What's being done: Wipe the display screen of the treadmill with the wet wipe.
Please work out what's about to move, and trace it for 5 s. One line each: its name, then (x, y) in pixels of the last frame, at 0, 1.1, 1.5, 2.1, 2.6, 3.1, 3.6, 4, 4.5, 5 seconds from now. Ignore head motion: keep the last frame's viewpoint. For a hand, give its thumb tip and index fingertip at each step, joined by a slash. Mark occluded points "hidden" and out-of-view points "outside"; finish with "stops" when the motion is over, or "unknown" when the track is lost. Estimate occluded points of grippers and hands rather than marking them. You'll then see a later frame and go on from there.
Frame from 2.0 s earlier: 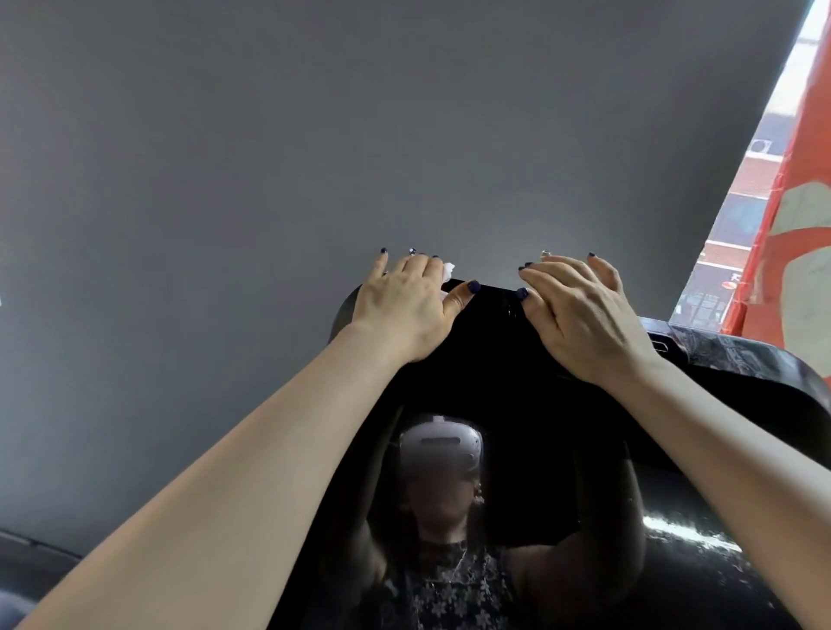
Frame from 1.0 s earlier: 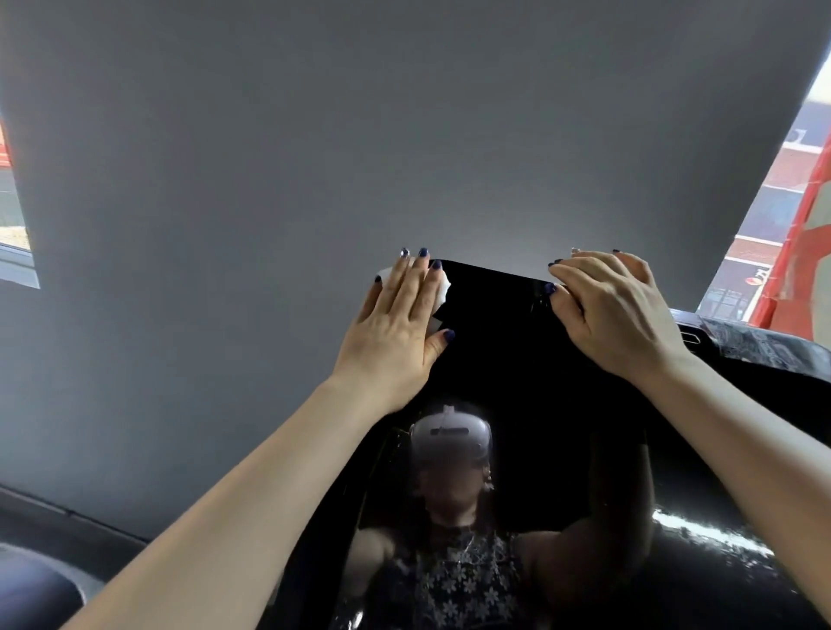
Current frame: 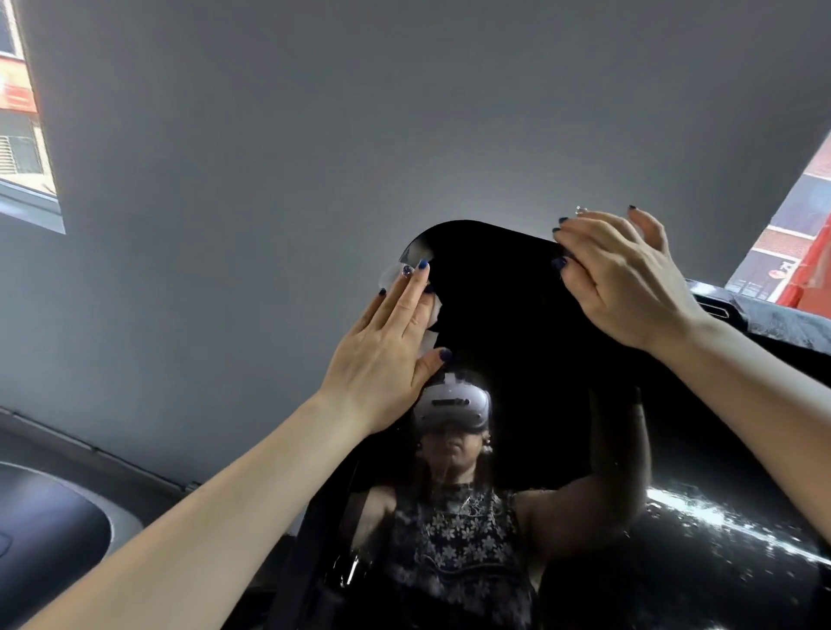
white wet wipe: (415, 296) (409, 314) (417, 290) (421, 314) (428, 299) (403, 347) (391, 380) (375, 414) (374, 445) (368, 488)
left hand: (444, 342)/(423, 284) (406, 333)/(405, 320) (386, 296)/(401, 283) (410, 309)/(398, 297) (405, 298)/(393, 244) (401, 335)/(386, 304) (381, 381)/(371, 328) (369, 423)/(357, 368) (364, 450)/(355, 392) (350, 500)/(348, 436)
right hand: (567, 258)/(561, 237) (433, 303)/(425, 284) (467, 277)/(454, 258) (469, 242)/(459, 226) (469, 243)/(463, 227) (468, 248)/(464, 233) (468, 251)/(465, 232) (446, 269)/(446, 228) (359, 323)/(347, 290) (358, 326)/(351, 292)

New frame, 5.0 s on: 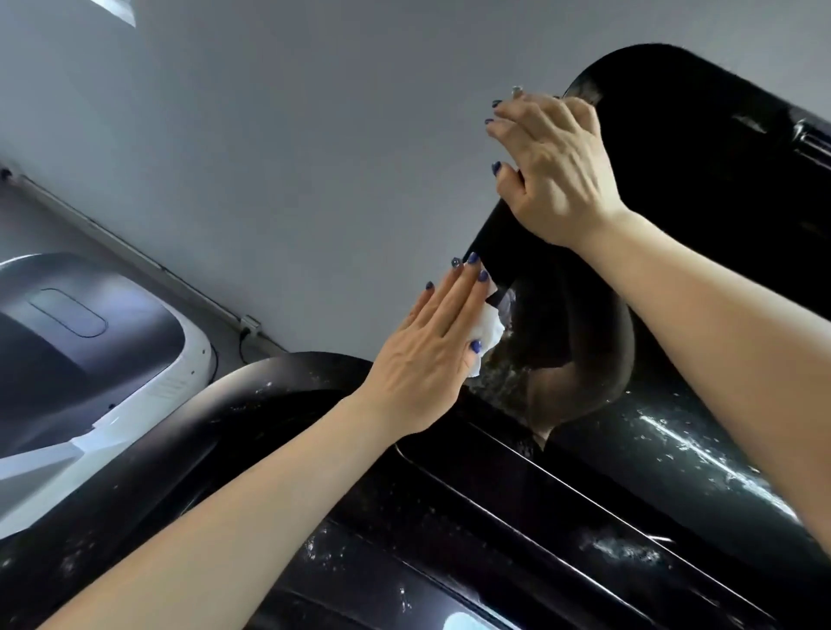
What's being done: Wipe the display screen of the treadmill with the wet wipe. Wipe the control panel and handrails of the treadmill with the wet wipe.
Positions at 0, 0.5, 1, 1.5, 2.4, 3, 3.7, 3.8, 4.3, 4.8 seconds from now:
white wet wipe: (484, 326) (460, 354) (457, 358) (426, 400) (362, 476) (363, 534) (349, 475) (343, 480) (330, 522) (348, 497)
left hand: (466, 332)/(472, 274) (440, 366)/(446, 307) (443, 366)/(444, 309) (409, 408)/(414, 350) (310, 504)/(368, 459) (331, 545)/(335, 545) (251, 555)/(283, 537) (253, 563)/(291, 539) (263, 580)/(304, 540) (259, 572)/(307, 533)
right hand: (504, 160)/(500, 121) (460, 220)/(449, 181) (451, 232)/(440, 201) (455, 232)/(446, 204) (417, 350)/(400, 310) (399, 559)/(394, 505) (391, 479)/(383, 477) (381, 476)/(375, 475) (361, 544)/(352, 521) (373, 525)/(350, 498)

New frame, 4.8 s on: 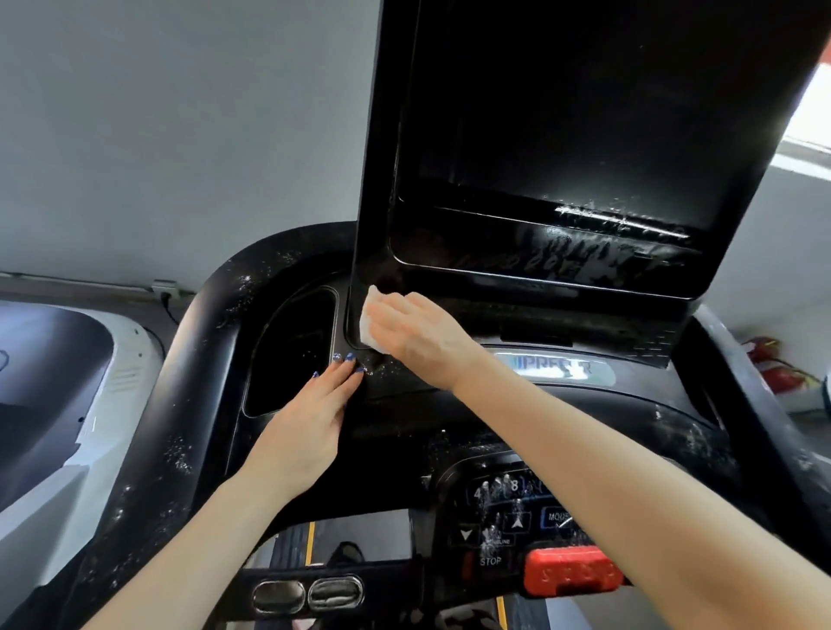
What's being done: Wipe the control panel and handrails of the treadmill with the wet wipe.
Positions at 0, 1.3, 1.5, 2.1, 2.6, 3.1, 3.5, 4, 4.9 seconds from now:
white wet wipe: (374, 320) (389, 321) (395, 320) (369, 311) (355, 297) (404, 308) (401, 335) (429, 330) (458, 327)
left hand: (336, 401)/(357, 359) (345, 395)/(341, 341) (339, 397)/(337, 342) (348, 405)/(343, 361) (360, 407)/(346, 365) (375, 410)/(347, 366) (382, 404)/(351, 364) (394, 410)/(363, 365) (404, 395)/(394, 360)
right hand: (404, 330)/(377, 318) (395, 378)/(365, 335) (400, 378)/(371, 335) (379, 373)/(345, 325) (371, 360)/(339, 310) (421, 364)/(395, 320) (415, 375)/(385, 344) (446, 367)/(416, 334) (466, 363)/(436, 339)

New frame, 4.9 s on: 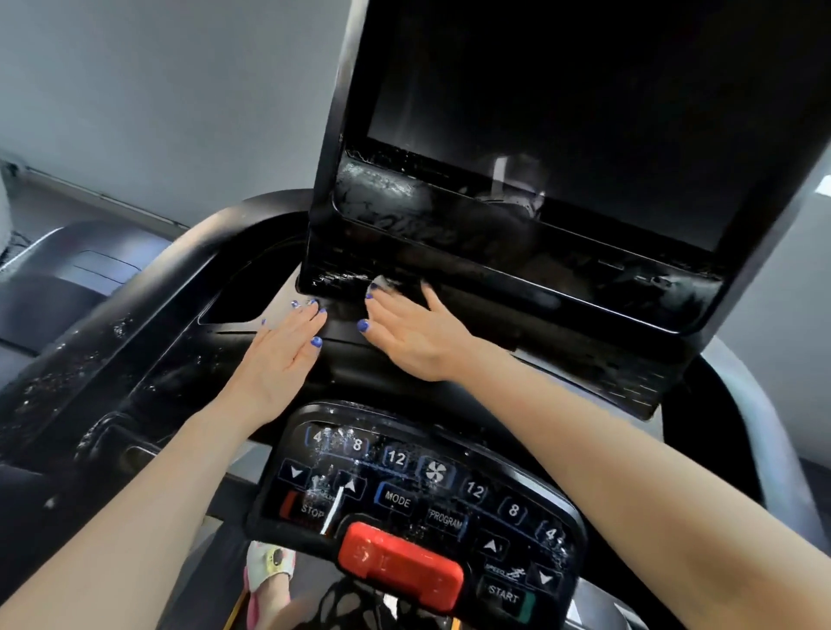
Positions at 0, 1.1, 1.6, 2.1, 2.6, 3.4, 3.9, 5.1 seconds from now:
white wet wipe: (379, 288) (406, 279) (430, 287) (488, 319) (500, 318) (497, 320) (492, 317) (554, 340)
left hand: (312, 338)/(321, 307) (316, 344)/(320, 304) (336, 349)/(345, 310) (333, 349)/(344, 312) (353, 342)/(371, 315) (396, 348)/(398, 322) (394, 356)/(400, 321) (465, 385)/(455, 336)
right hand: (363, 317)/(366, 300) (390, 327)/(403, 288) (422, 338)/(433, 297) (468, 351)/(482, 311) (493, 358)/(500, 331) (499, 367)/(494, 321) (498, 367)/(495, 319) (559, 397)/(554, 348)

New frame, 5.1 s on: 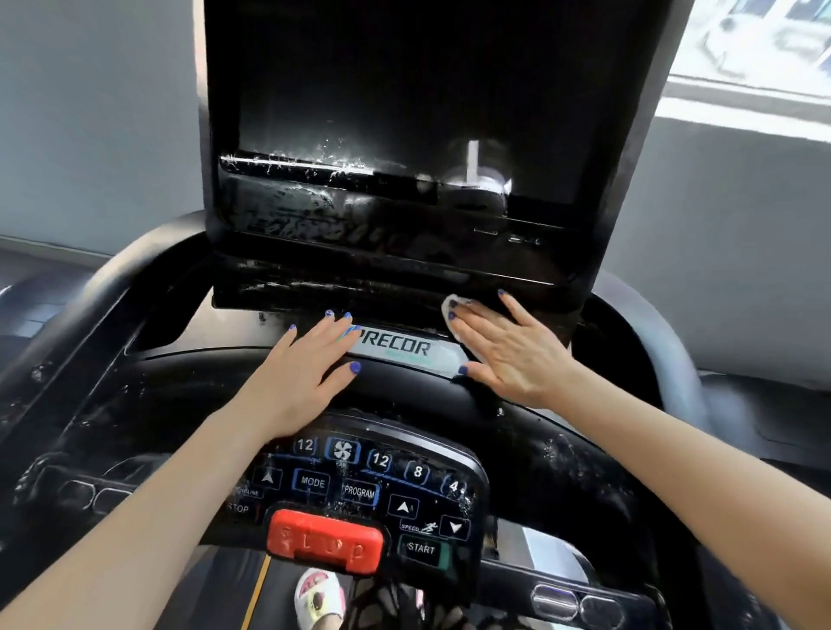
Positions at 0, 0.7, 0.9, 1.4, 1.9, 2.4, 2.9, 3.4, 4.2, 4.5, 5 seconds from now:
white wet wipe: (456, 310) (529, 328) (556, 350) (577, 337) (582, 329) (575, 311) (576, 344) (572, 381) (585, 434) (609, 449) (603, 471)
left hand: (356, 366)/(359, 323) (468, 373)/(460, 337) (489, 378)/(478, 341) (498, 392)/(504, 350) (501, 393)/(505, 352) (500, 396)/(506, 352) (504, 393)/(507, 351) (519, 400)/(505, 357) (520, 421)/(498, 364) (514, 424)/(499, 366) (491, 441)/(475, 384)
right hand: (464, 362)/(461, 318) (525, 376)/(526, 334) (550, 391)/(550, 353) (553, 369)/(572, 330) (597, 333)/(577, 307) (602, 319)/(575, 313) (611, 359)/(574, 354) (616, 405)/(577, 388) (578, 476)/(574, 428) (603, 482)/(595, 435) (595, 522)/(597, 455)

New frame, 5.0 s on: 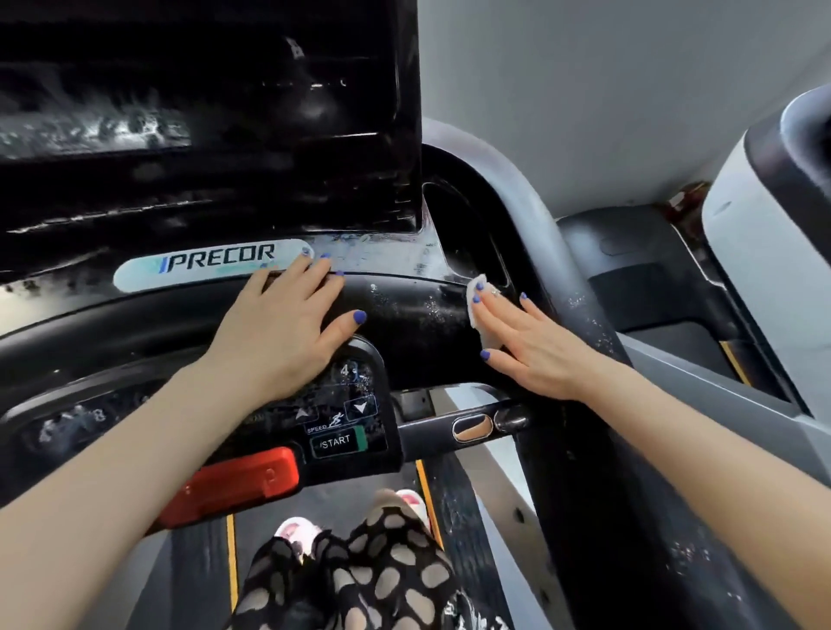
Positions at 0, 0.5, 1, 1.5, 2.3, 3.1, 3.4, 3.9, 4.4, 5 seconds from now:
white wet wipe: (480, 304) (504, 322) (498, 339) (467, 345) (438, 335) (418, 291) (411, 288) (368, 260) (372, 279) (374, 300)
left hand: (360, 309)/(337, 270) (339, 317)/(312, 285) (341, 315)/(313, 282) (334, 319)/(313, 277) (338, 320)/(319, 281) (336, 321)/(319, 285) (315, 320)/(295, 279) (296, 319)/(276, 290) (296, 321)/(275, 295) (272, 324)/(251, 281)
right hand: (485, 348)/(473, 294) (536, 329)/(492, 322) (532, 347)/(495, 336) (501, 351)/(459, 343) (469, 349)/(427, 328) (404, 298)/(402, 253) (415, 274)/(389, 248) (386, 270)/(348, 251) (410, 311)/(364, 292) (422, 321)/(375, 318)

